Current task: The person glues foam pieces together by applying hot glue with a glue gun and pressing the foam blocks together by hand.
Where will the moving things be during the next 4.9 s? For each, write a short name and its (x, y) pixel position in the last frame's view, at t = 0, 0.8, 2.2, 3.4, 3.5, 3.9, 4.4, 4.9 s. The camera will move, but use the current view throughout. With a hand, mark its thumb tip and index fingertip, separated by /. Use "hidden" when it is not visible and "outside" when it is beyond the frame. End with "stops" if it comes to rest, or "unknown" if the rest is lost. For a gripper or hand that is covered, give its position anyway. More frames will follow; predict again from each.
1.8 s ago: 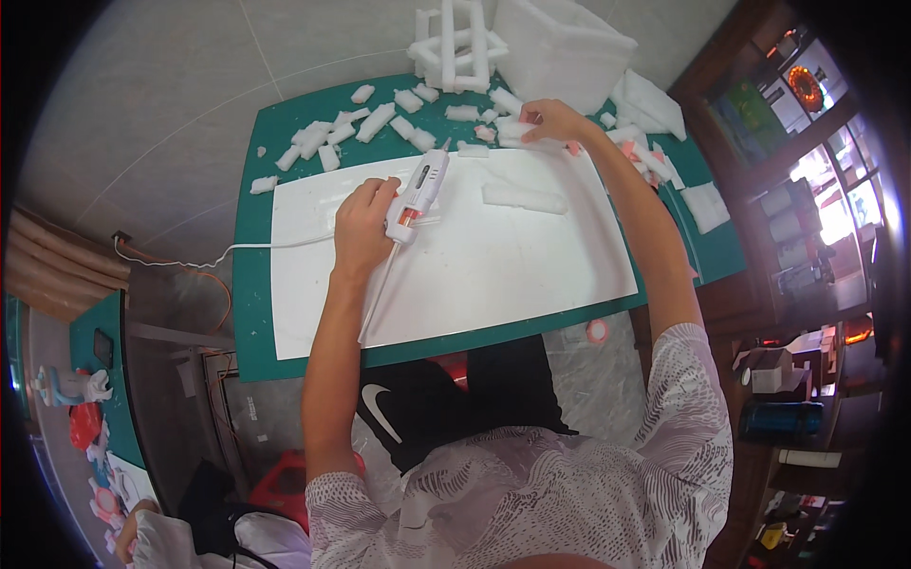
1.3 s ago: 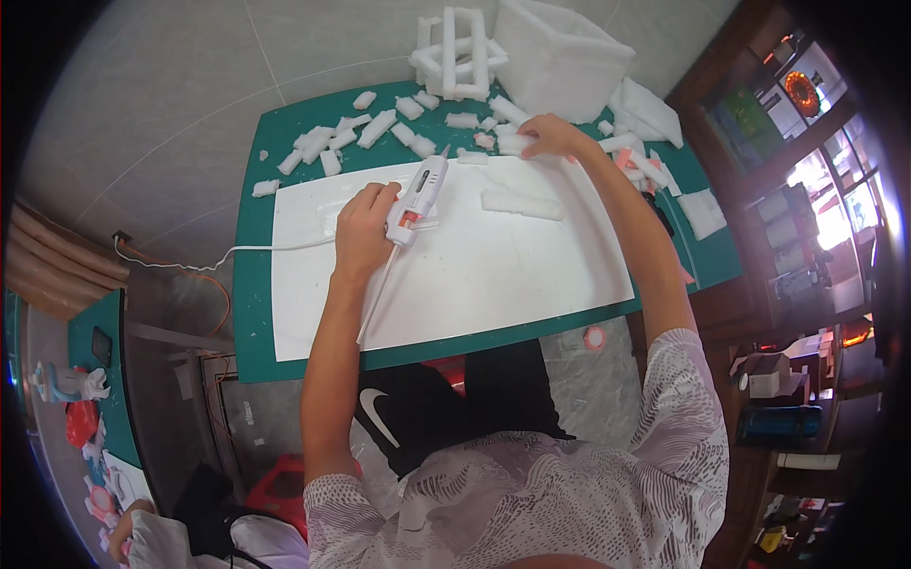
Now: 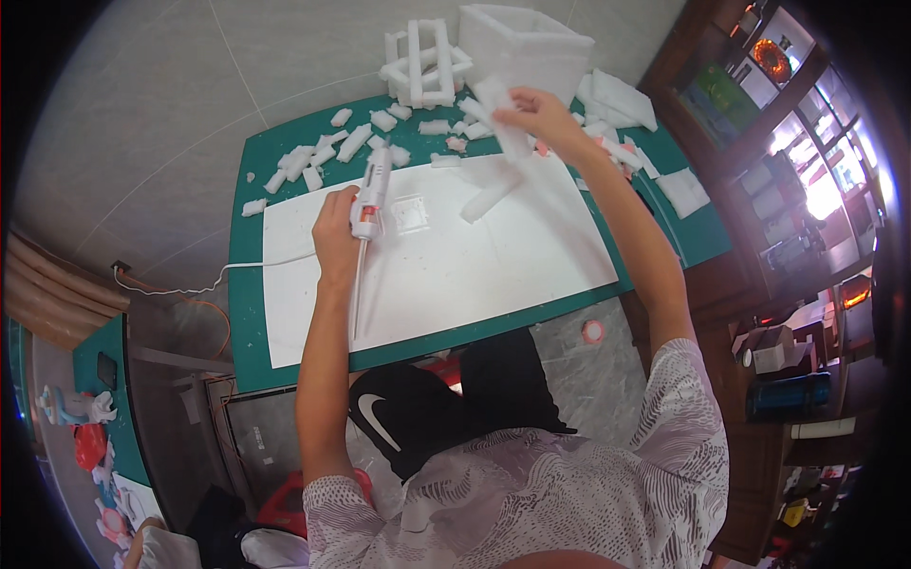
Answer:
rough-edged white foam strip: (491, 195) (469, 257) (469, 257) (469, 257) (469, 257) (469, 257) (495, 309) (496, 309)
long white foam strip: (504, 121) (491, 196) (460, 260) (460, 260) (460, 260) (460, 260) (483, 296) (484, 296)
long white foam strip: hidden hidden (585, 136) (478, 241) (481, 257) (500, 281) (473, 279) (468, 280)
right hand: (492, 120)/(492, 107) (496, 188)/(487, 170) (591, 132)/(581, 117) (490, 263)/(477, 234) (493, 277)/(482, 247) (513, 293)/(497, 263) (497, 278)/(482, 263) (502, 287)/(475, 260)

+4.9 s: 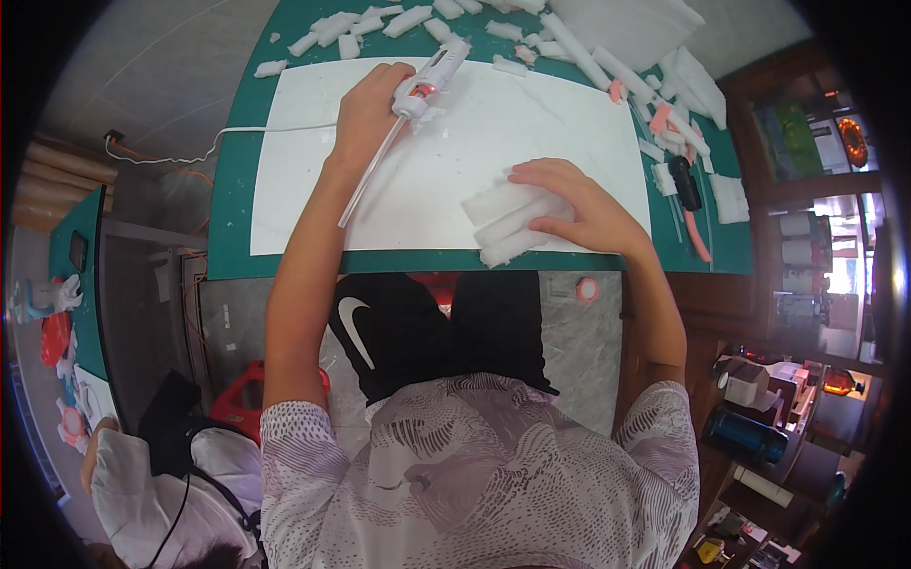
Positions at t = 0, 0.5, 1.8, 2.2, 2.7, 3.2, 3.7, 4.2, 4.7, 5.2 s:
rough-edged white foam strip: (521, 242) (518, 241) (524, 245) (524, 245) (526, 242) (525, 261) stops
long white foam strip: (512, 223) (512, 219) (507, 190) (501, 199) (506, 189) stops
long white foam strip: (503, 201) (507, 195) (513, 169) (507, 176) (512, 166) stops
right hand: (538, 220)/(517, 181) (541, 216)/(517, 164) (539, 199)/(528, 167) (538, 207)/(522, 175) (539, 203)/(521, 169) (539, 198)/(517, 174) (539, 196)/(530, 170) (533, 196)/(531, 147) (524, 199)/(520, 160) (526, 201)/(523, 163)

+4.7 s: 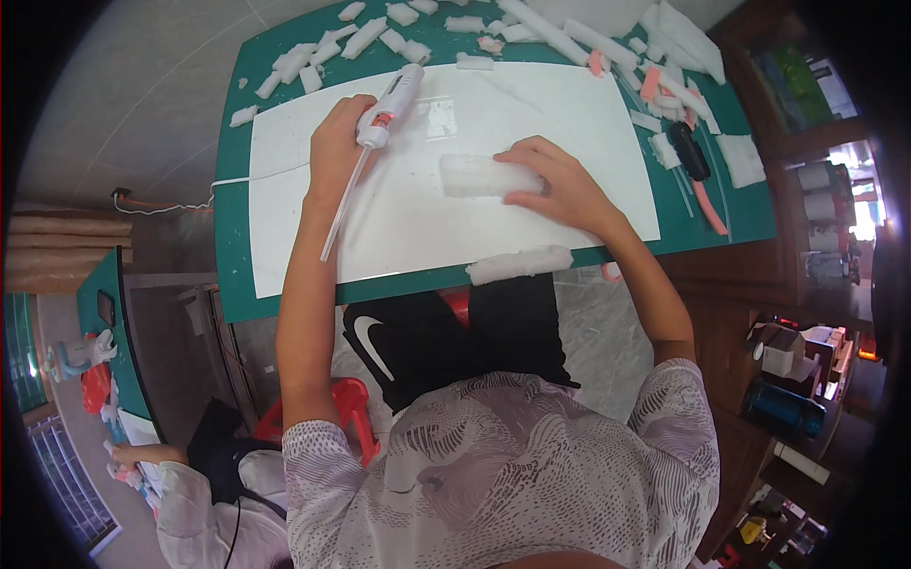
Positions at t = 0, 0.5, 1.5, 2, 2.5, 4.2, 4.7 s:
white hot glue gun: (390, 105) (394, 106) (388, 109) (388, 109) (393, 106) (382, 104) (402, 128)
rough-edged white foam strip: (520, 265) (520, 265) (520, 265) (567, 196) (787, 65) hidden hidden
left hand: (379, 122)/(375, 103) (381, 125)/(377, 104) (377, 122)/(375, 105) (377, 124)/(374, 107) (380, 124)/(377, 104) (372, 123)/(367, 105) (381, 142)/(384, 120)
right hand: (513, 200)/(502, 161) (515, 202)/(505, 163) (540, 214)/(537, 169) (584, 217)/(575, 175) (777, 80)/(798, 77) (544, 93)/(540, 85) (543, 93)/(539, 87)

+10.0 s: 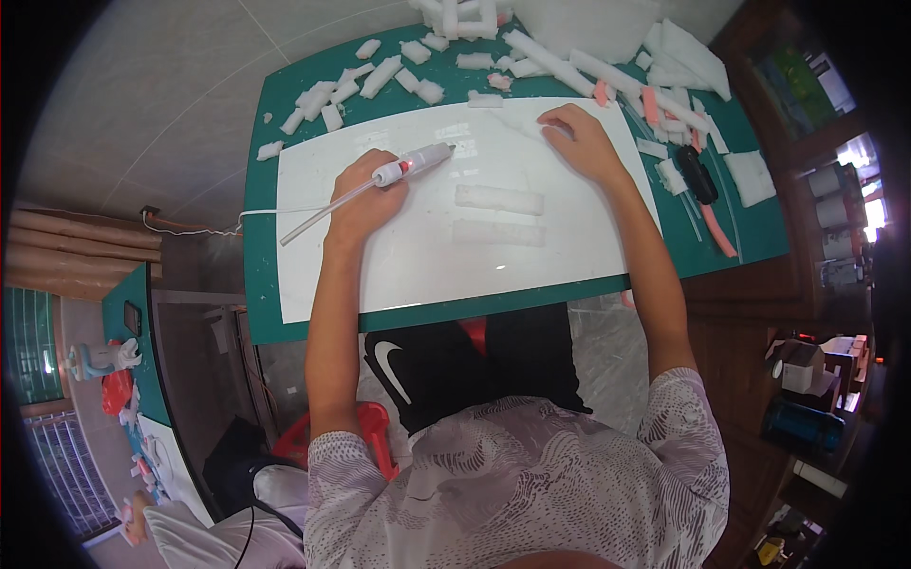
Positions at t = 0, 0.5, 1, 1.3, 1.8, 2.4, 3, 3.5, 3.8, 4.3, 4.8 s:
white hot glue gun: (413, 164) (380, 143) (347, 156) (357, 169) (373, 164) stops
small chunky white foam block: (430, 91) (430, 91) (430, 91) (430, 91) (430, 91) (430, 91) (430, 91) (416, 79) (424, 88) hidden hidden
small white foam block: (408, 80) (408, 80) (408, 80) (408, 80) (408, 80) (407, 81) (444, 70) (447, 88) stops
left hand: (396, 180)/(397, 170) (375, 163)/(373, 147) (336, 184)/(324, 161) (306, 207)/(304, 178) (313, 119)/(331, 114) (412, 86)/(399, 78) (426, 98)/(446, 63) (407, 90)/(424, 52) (419, 102)/(431, 82) (417, 74)/(439, 51) (428, 73)/(447, 60)

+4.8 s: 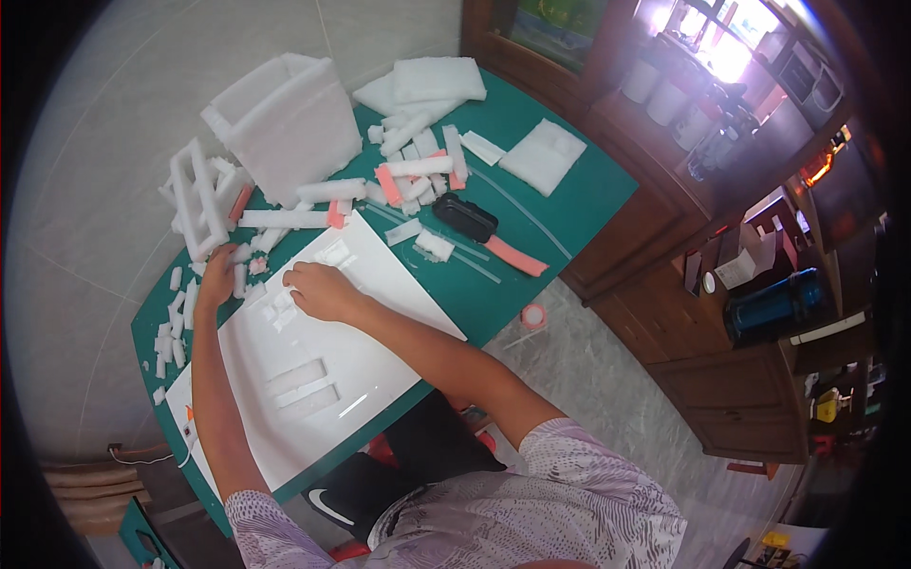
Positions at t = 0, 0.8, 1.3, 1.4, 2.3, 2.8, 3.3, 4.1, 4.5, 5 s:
small chunky white foam block: hidden (211, 310) (256, 318) (242, 329) (210, 422) (255, 391) (266, 381) (275, 372) (256, 372) (270, 365)
small white foam block: (239, 280) (231, 313) (275, 303) (272, 300) (278, 286) (288, 283) (292, 299) (329, 335) (330, 333) (327, 320)
left hand: (227, 266)/(233, 246) (207, 329)/(196, 307) (256, 338)/(245, 308) (249, 339)/(230, 314) (215, 435)/(193, 409) (260, 403)/(242, 380) (275, 394)/(263, 371) (281, 388)/(271, 365) (266, 387)/(251, 363) (278, 381)/(266, 363)
right hand: (295, 293)/(289, 285) (280, 305)/(271, 277) (277, 311)/(269, 302) (278, 309)/(268, 296) (282, 291)/(281, 274) (288, 296)/(292, 269) (292, 316)/(293, 283) (332, 358)/(327, 326) (332, 355)/(325, 326) (322, 348)/(321, 321)

